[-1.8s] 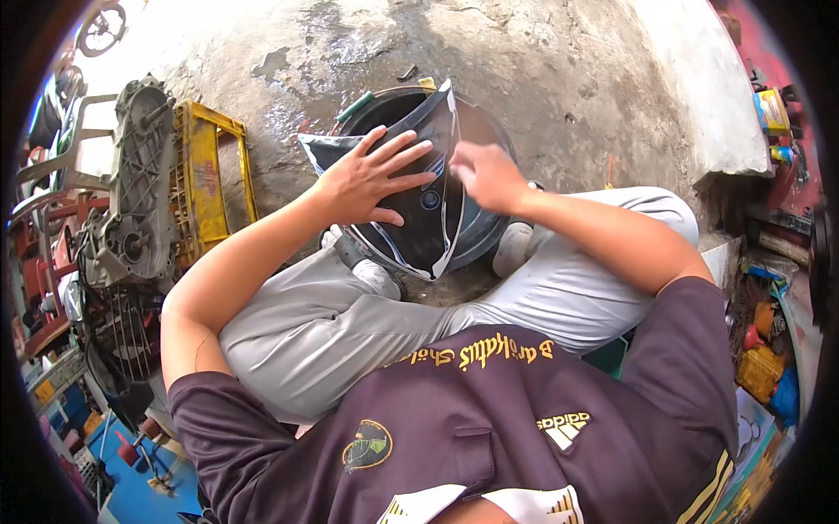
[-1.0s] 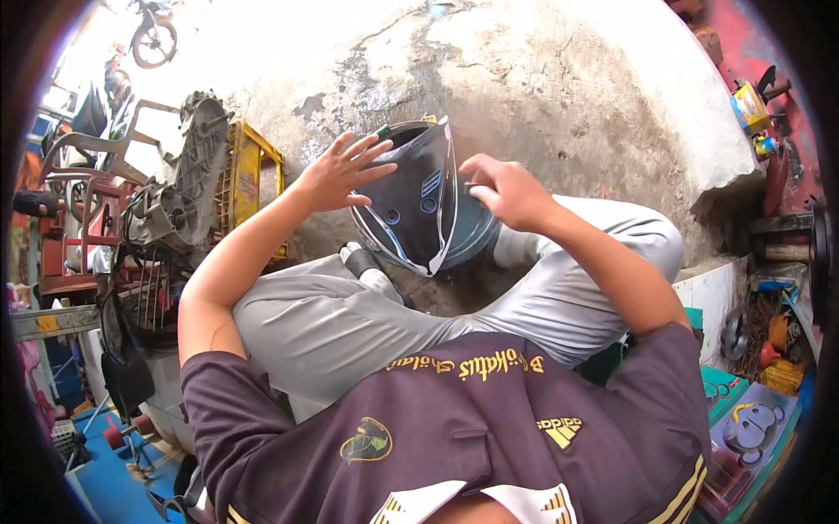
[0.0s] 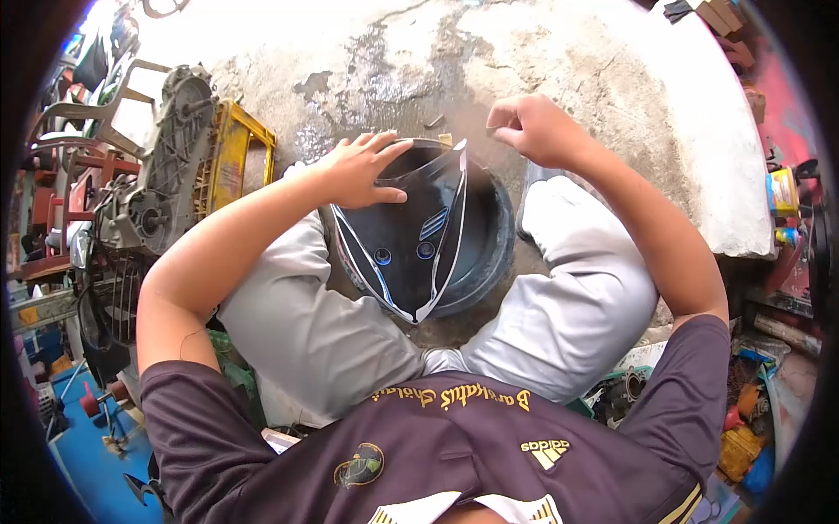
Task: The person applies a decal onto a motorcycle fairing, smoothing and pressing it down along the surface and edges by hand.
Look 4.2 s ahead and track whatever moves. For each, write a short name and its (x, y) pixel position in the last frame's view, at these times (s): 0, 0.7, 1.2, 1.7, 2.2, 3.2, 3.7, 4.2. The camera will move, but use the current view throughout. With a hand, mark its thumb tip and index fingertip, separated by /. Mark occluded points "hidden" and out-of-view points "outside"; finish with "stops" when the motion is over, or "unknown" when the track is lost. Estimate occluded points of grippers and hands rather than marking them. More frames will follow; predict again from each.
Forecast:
black motorcycle fairing with blue and white decals: (405, 236) (400, 225) (401, 226) (403, 227) (405, 224) (405, 239) (405, 242) (405, 260)
small dark piece of sandpaper: (492, 131) hidden hidden (468, 132) (458, 140) (533, 144) (522, 162) (541, 170)
left hand: (398, 200)/(408, 141) (398, 199)/(406, 137) (403, 198)/(410, 134) (406, 202)/(411, 134) (406, 201)/(413, 135) (405, 210)/(411, 141) (385, 187)/(375, 129) (414, 186)/(396, 112)
right hand: (494, 131)/(493, 124) (446, 156)/(449, 150) (453, 142)/(458, 138) (464, 134)/(471, 132) (462, 142)/(464, 138) (539, 144)/(538, 135) (528, 167)/(523, 157) (548, 178)/(546, 168)

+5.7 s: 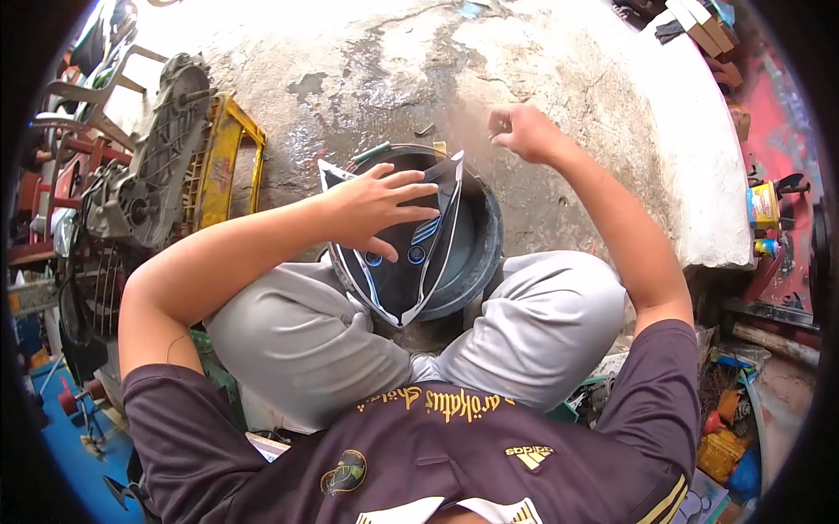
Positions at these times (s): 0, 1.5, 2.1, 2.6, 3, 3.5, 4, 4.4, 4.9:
small dark piece of sandpaper: (493, 139) hidden hidden hidden hidden hidden hidden hidden (463, 153)
right hand: (495, 143)/(494, 131) (463, 158)/(461, 153) (467, 153)/(465, 150) (478, 143)/(478, 144) (475, 147)/(473, 152) (462, 150)/(464, 147) (470, 149)/(466, 149) stops

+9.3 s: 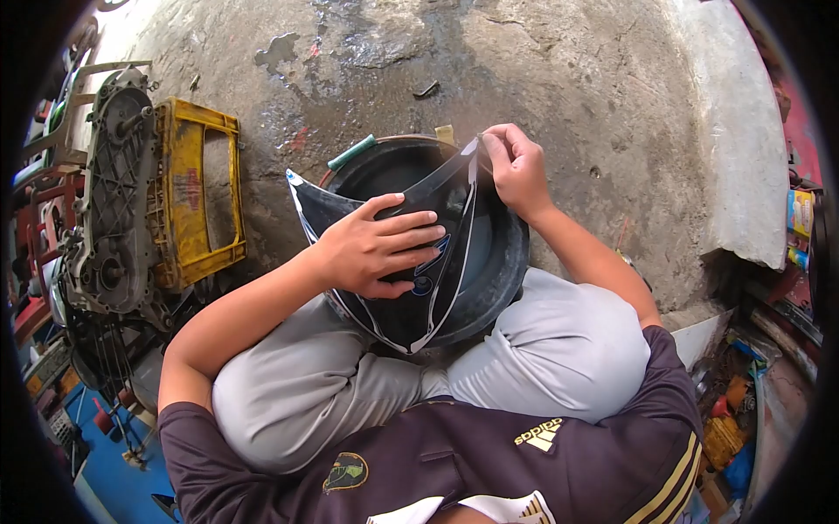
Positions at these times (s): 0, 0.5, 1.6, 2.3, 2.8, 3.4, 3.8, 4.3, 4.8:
right hand: (486, 136)/(484, 139) (478, 157)/(476, 156) (487, 150)/(485, 145) (487, 152)/(483, 146) (486, 156)/(481, 150) (486, 163)/(484, 161) (484, 160)/(484, 157) (491, 184)/(491, 179) (488, 188)/(487, 180)

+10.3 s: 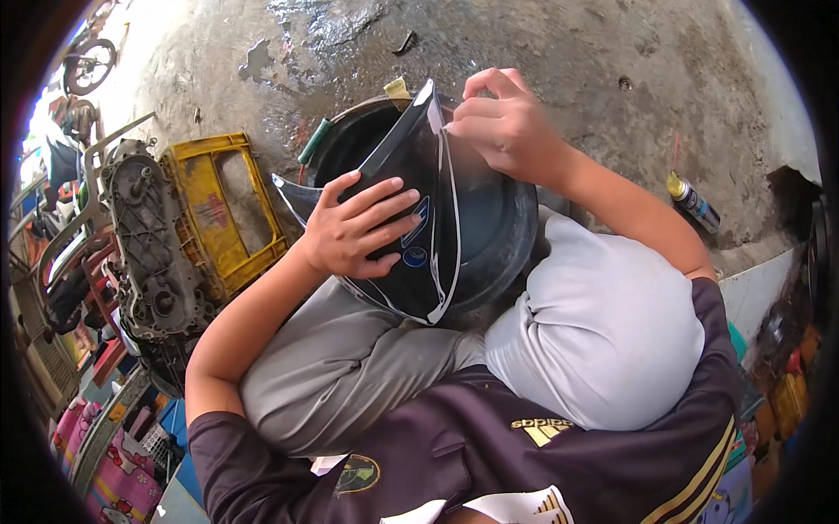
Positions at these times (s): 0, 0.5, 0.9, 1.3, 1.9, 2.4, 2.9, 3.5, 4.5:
black motorcycle fairing with blue and white decals: (392, 221) (391, 222) (392, 222) (392, 222) (391, 222) (390, 222) (391, 222) (391, 222) (381, 243)
right hand: (466, 145)/(457, 140) (467, 195)/(448, 185) (465, 181)/(457, 171) (461, 189)/(445, 181) (445, 159)/(451, 153) (443, 167)/(453, 160) (443, 171)/(452, 161) (441, 180)/(455, 168) (566, 155)/(562, 134)

